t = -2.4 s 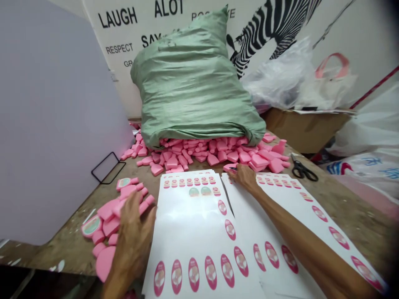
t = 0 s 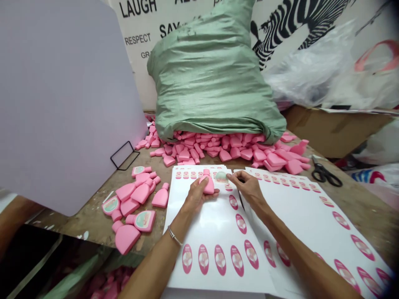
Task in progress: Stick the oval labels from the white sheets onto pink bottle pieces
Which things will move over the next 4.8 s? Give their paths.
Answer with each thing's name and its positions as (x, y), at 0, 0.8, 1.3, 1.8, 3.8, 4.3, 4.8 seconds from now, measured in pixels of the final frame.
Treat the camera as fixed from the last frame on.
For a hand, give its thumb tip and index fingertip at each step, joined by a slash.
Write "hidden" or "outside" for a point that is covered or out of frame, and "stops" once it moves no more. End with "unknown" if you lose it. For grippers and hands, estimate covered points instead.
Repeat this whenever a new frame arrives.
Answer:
black tweezers: (240, 178) (230, 186) (239, 185) hidden (209, 170) (246, 206) (235, 181)
pink bottle piece: (208, 184) (212, 190) (211, 192) (154, 189) (151, 197) stops
pink bottle piece: hidden hidden hidden (275, 158) hidden (166, 214) (191, 200)
round pale green label: (221, 177) (213, 193) (212, 194) hidden hidden hidden hidden
left hand: (210, 176)/(210, 180) (201, 180)/(219, 184) (218, 194)/(217, 188) (162, 194)/(156, 182) unknown
right hand: (228, 175)/(234, 182) (223, 188)/(220, 183) (220, 189)/(227, 172) (267, 157)/(280, 155) (202, 173)/(206, 174) (235, 202)/(239, 201) (229, 182)/(229, 183)

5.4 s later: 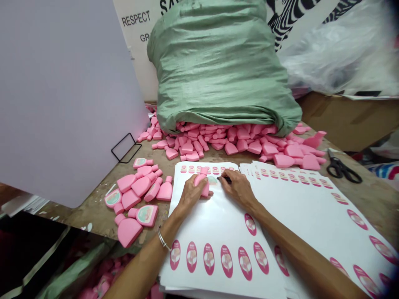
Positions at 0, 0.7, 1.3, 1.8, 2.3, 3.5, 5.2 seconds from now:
black tweezers: (226, 179) (237, 175) (227, 192) (227, 193) (224, 184) (218, 201) (293, 176)
pink bottle piece: (202, 184) (200, 185) (202, 192) (200, 190) (209, 200) hidden hidden
bunch of labelled pink bottles: (133, 201) (133, 201) (133, 201) (133, 201) (133, 201) (126, 207) hidden
round pale green label: (213, 180) (217, 175) (203, 193) (202, 193) (207, 200) hidden hidden
left hand: (210, 176)/(207, 178) (198, 170)/(204, 178) (188, 175)/(210, 185) (189, 174)/(211, 184) (217, 206)/(215, 193) unknown
right hand: (222, 177)/(222, 179) (225, 171)/(227, 176) (213, 189)/(210, 185) (212, 188)/(210, 184) (208, 189)/(212, 173) (143, 230)/(144, 186) (286, 174)/(281, 172)

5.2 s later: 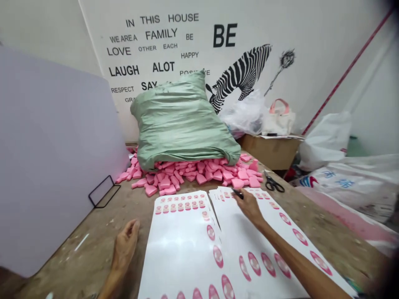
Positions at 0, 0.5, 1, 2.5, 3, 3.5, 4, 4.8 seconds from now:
black tweezers: (238, 194) hidden hidden (218, 229) (233, 215) (292, 215) (279, 211) (216, 243)
white label sheet: (182, 249) (182, 249) (182, 249) (194, 267) (205, 261) (270, 242) (258, 236) (243, 228)
pink bottle piece: hidden hidden (164, 199) (158, 269) (159, 252) (170, 248) (170, 257) (200, 263)
right hand: (234, 192)/(232, 192) (228, 170)/(230, 168) (186, 172)/(188, 169) (210, 232)/(220, 230) (221, 215)/(226, 221) (278, 213)/(282, 219) (266, 210)/(270, 210) (215, 242)/(213, 242)

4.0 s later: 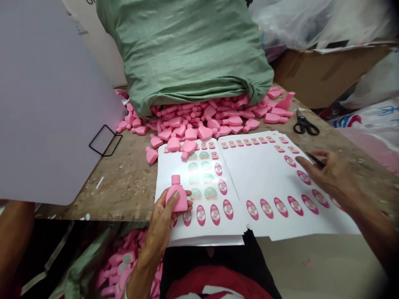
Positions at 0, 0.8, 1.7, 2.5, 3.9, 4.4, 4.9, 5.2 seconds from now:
black tweezers: (315, 159) (223, 189) (222, 191) (216, 197) (213, 196) (207, 154) (189, 167) (205, 189)
white label sheet: (269, 181) (257, 176) stops
pink bottle piece: (176, 196) (202, 200) (195, 197) (193, 198) (185, 201) (141, 191) (124, 168) (124, 168)
pink bottle piece: (188, 148) (188, 148) (188, 148) (188, 148) (188, 148) (188, 148) (179, 178) (179, 202)
round pale green label: (211, 194) (211, 194) (203, 196) (195, 200) (189, 202) (150, 192) hidden hidden
left hand: (180, 192)/(185, 190) (205, 194)/(206, 191) (182, 187)/(202, 189) (182, 189)/(198, 190) (194, 202)/(196, 191) (153, 193)/(153, 185) (180, 182)/(179, 168) (181, 195)/(185, 192)
right hand: (295, 158)/(298, 157) (222, 188)/(219, 187) (211, 190)/(210, 187) (202, 195)/(201, 191) (199, 195)/(201, 187) (196, 161)/(196, 151) (177, 170)/(182, 167) (203, 187)/(204, 187)

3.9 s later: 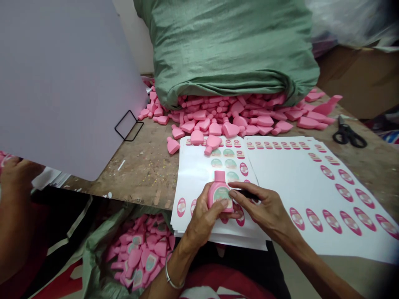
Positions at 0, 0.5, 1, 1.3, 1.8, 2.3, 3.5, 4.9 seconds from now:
black tweezers: (247, 194) (237, 150) (223, 160) (233, 187) (232, 188) (232, 186) (232, 197) (246, 180)
pink bottle piece: (220, 194) (171, 178) (153, 150) stops
pink bottle piece: (213, 144) (213, 144) (210, 171) (206, 195) (209, 198) (209, 198) (207, 198) (156, 165)
round pale green label: (222, 197) (177, 180) hidden hidden hidden hidden hidden hidden
round pale green label: (219, 191) (219, 191) (219, 191) (219, 191) (219, 191) (219, 191) (209, 200) hidden
left hand: (228, 198)/(227, 187) (180, 182)/(179, 174) (214, 174)/(211, 160) (212, 188)/(213, 187) (213, 197)/(213, 192) (213, 193)/(214, 192) (192, 184)/(212, 186) unknown
right hand: (233, 191)/(231, 184) (224, 156)/(224, 146) (211, 161)/(213, 160) (231, 184)/(231, 184) (227, 187)/(230, 188) (226, 188)/(230, 185) (216, 197)/(214, 191) (234, 179)/(232, 177)

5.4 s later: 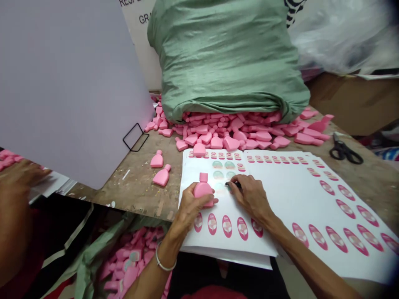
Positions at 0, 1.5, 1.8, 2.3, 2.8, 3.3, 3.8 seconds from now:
black tweezers: (234, 184) (237, 196) (235, 196) (232, 187) (242, 140) (255, 179) (251, 186)
pink bottle piece: (203, 191) (213, 195) (213, 196) (219, 206) (173, 170) (177, 180) (177, 180)
pink bottle piece: (231, 144) (231, 144) (231, 144) (231, 144) (229, 143) (229, 192) (232, 191)
round pale green label: (229, 188) (214, 198) (214, 198) (222, 209) hidden hidden hidden
left hand: (215, 193)/(210, 188) (199, 182)/(221, 187) (203, 183)/(221, 187) (230, 211)/(228, 199) (183, 171)/(176, 155) (237, 186)/(232, 187) (238, 186)/(234, 188)
right hand: (231, 183)/(232, 184) (222, 194)/(219, 190) (221, 194)/(219, 190) (222, 187)/(222, 173) (241, 146)/(237, 143) (250, 179)/(247, 176) (243, 186)/(246, 187)

